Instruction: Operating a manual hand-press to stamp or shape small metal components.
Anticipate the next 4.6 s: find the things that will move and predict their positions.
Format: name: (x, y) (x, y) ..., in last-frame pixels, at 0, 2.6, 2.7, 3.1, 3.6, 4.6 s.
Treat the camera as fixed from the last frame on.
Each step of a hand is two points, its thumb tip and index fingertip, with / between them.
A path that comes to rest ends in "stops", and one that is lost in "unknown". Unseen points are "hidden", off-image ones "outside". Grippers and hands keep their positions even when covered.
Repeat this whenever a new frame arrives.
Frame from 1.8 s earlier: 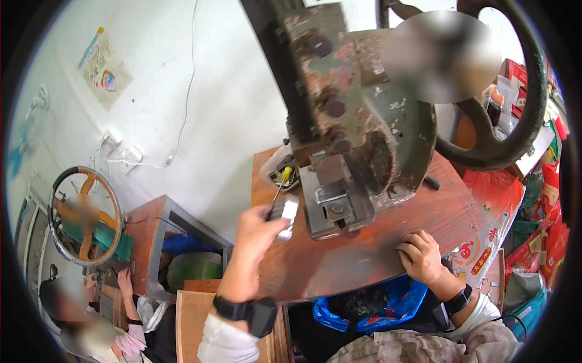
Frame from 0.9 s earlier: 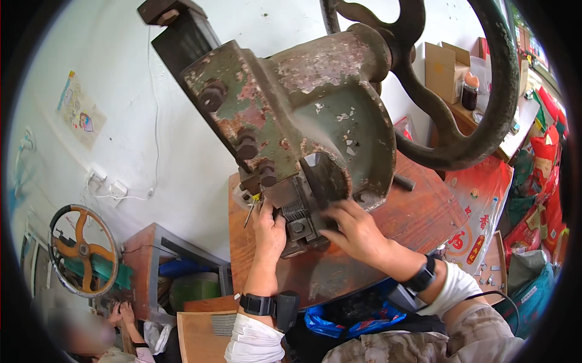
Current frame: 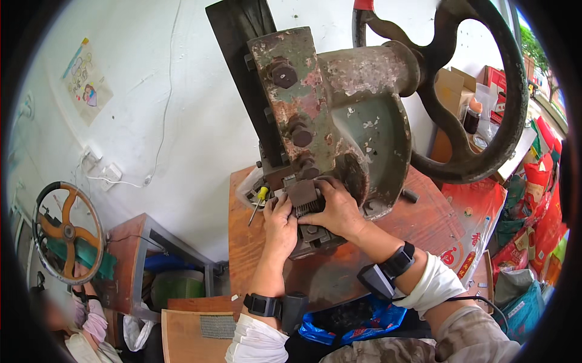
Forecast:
bunch of ribbed metal strips: (307, 207) (269, 233) (264, 263) (304, 281) (303, 281) (303, 274)
left hand: (292, 214)/(295, 192) (277, 241)/(261, 232) (276, 269)/(259, 259) (306, 294)/(289, 276) (304, 295)/(290, 277) (311, 279)/(287, 269)

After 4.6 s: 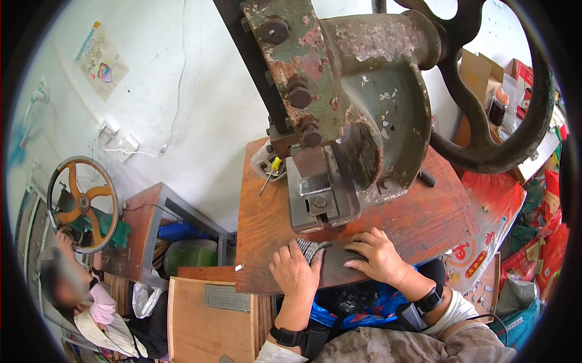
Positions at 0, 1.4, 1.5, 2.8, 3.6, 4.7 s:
bunch of ribbed metal strips: (310, 250) (343, 311) (344, 311) hidden hidden hidden
bunch of ribbed metal strips: hidden hidden hidden (213, 292) (240, 234) (315, 183)
left hand: (318, 256)/(294, 243) (330, 301)/(350, 300) (333, 300)/(352, 298) (217, 298)/(210, 290) (241, 243)/(238, 230) (299, 189)/(301, 166)
right hand: (348, 266)/(348, 247) (351, 259)/(350, 245) (352, 259)/(350, 245) (361, 257)/(358, 244) (353, 260)/(351, 250) (322, 200)/(334, 177)

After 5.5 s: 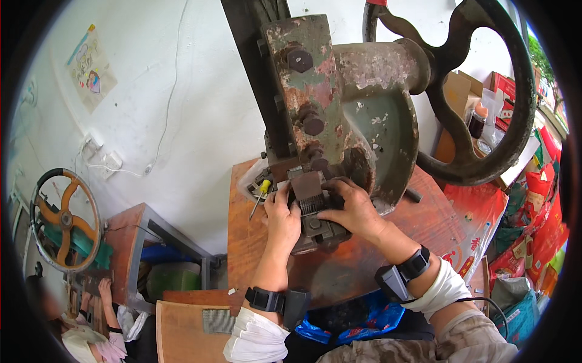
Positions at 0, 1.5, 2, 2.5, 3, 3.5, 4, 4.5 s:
large dark press handwheel: (447, 69) (459, 73) (453, 69) (452, 69) stops
bunch of ribbed metal strips: (312, 203) (306, 206) (309, 203) (297, 202) (267, 238) (311, 281) (313, 284) (314, 277)
left hand: (295, 203)/(292, 185) (293, 210)/(296, 190) (292, 211)/(298, 190) (312, 197)/(298, 191) (269, 245)/(261, 236) (308, 295)/(298, 273) (318, 295)/(297, 269) (326, 281)/(304, 268)
right hand: (325, 216)/(329, 185) (516, 74)/(507, 65) (512, 90)/(510, 76) unknown

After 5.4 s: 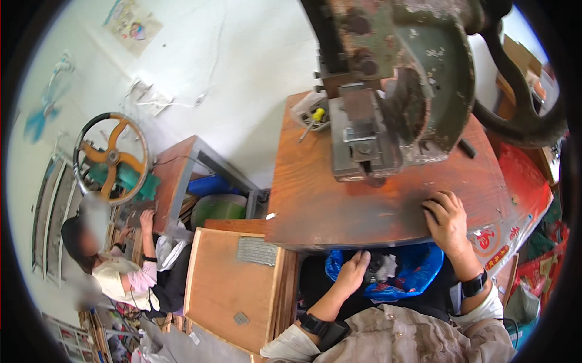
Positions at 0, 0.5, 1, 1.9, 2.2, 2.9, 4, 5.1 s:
bunch of ribbed metal strips: hidden (250, 249) (250, 249) (249, 250) (240, 239) (359, 146) (363, 136) (360, 134)
left hand: (369, 251)/(367, 250) (246, 249)/(237, 249) (253, 252)/(241, 243) (248, 256)/(243, 245) (240, 241)/(240, 233) (362, 129)/(350, 122) (345, 129)/(345, 113) (346, 136)/(350, 118)
right hand: (428, 213)/(428, 205) (433, 209)/(432, 202) (436, 208)/(434, 201) (434, 209)/(433, 202) (430, 212)/(430, 204) (423, 217)/(423, 206) (359, 147)/(377, 113) (380, 140)/(388, 129)

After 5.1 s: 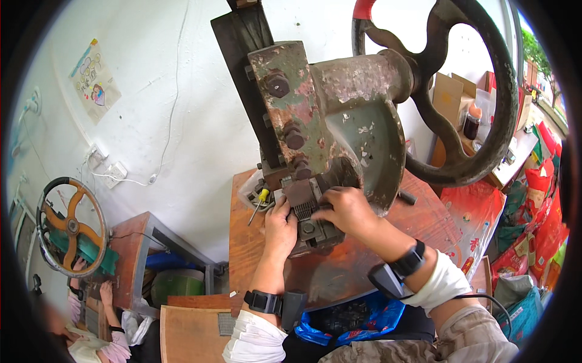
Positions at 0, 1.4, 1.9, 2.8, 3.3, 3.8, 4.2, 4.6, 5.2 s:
bunch of ribbed metal strips: (304, 211) (306, 215) (297, 209) (317, 281) (317, 278) (280, 300) (313, 321) hidden hidden
left hand: (291, 213)/(294, 196) (294, 219)/(298, 203) (308, 206)/(291, 202) (318, 294)/(303, 275) (325, 289)/(303, 270) (251, 291)/(283, 287) (292, 309)/(324, 308) (261, 328)/(254, 324) (231, 327)/(220, 319)
right hand: (322, 216)/(328, 205) (479, 143)/(486, 129) unknown

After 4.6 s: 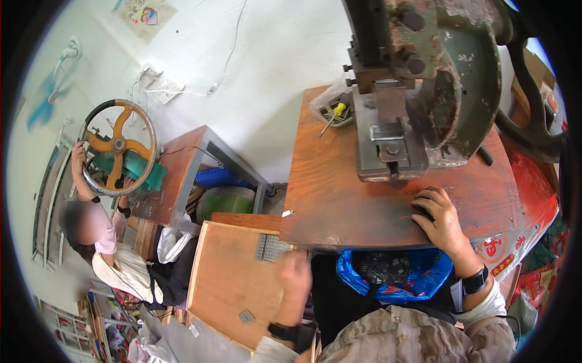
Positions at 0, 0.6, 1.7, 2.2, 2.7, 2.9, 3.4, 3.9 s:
bunch of ribbed metal strips: (264, 247) (267, 247) (311, 179) (381, 127) (382, 133) (386, 130) stops
left hand: (303, 259)/(297, 253) (272, 252)/(262, 242) (308, 189)/(304, 181) (385, 124)/(373, 117) (358, 133)/(364, 114) (360, 134)/(369, 113) stops
right hand: (416, 219)/(417, 203) (419, 218)/(419, 203) (412, 221)/(414, 206) (409, 222)/(409, 204) (419, 154)/(411, 124) (402, 132)/(391, 107) (405, 130)/(398, 106) (380, 145)/(396, 101)

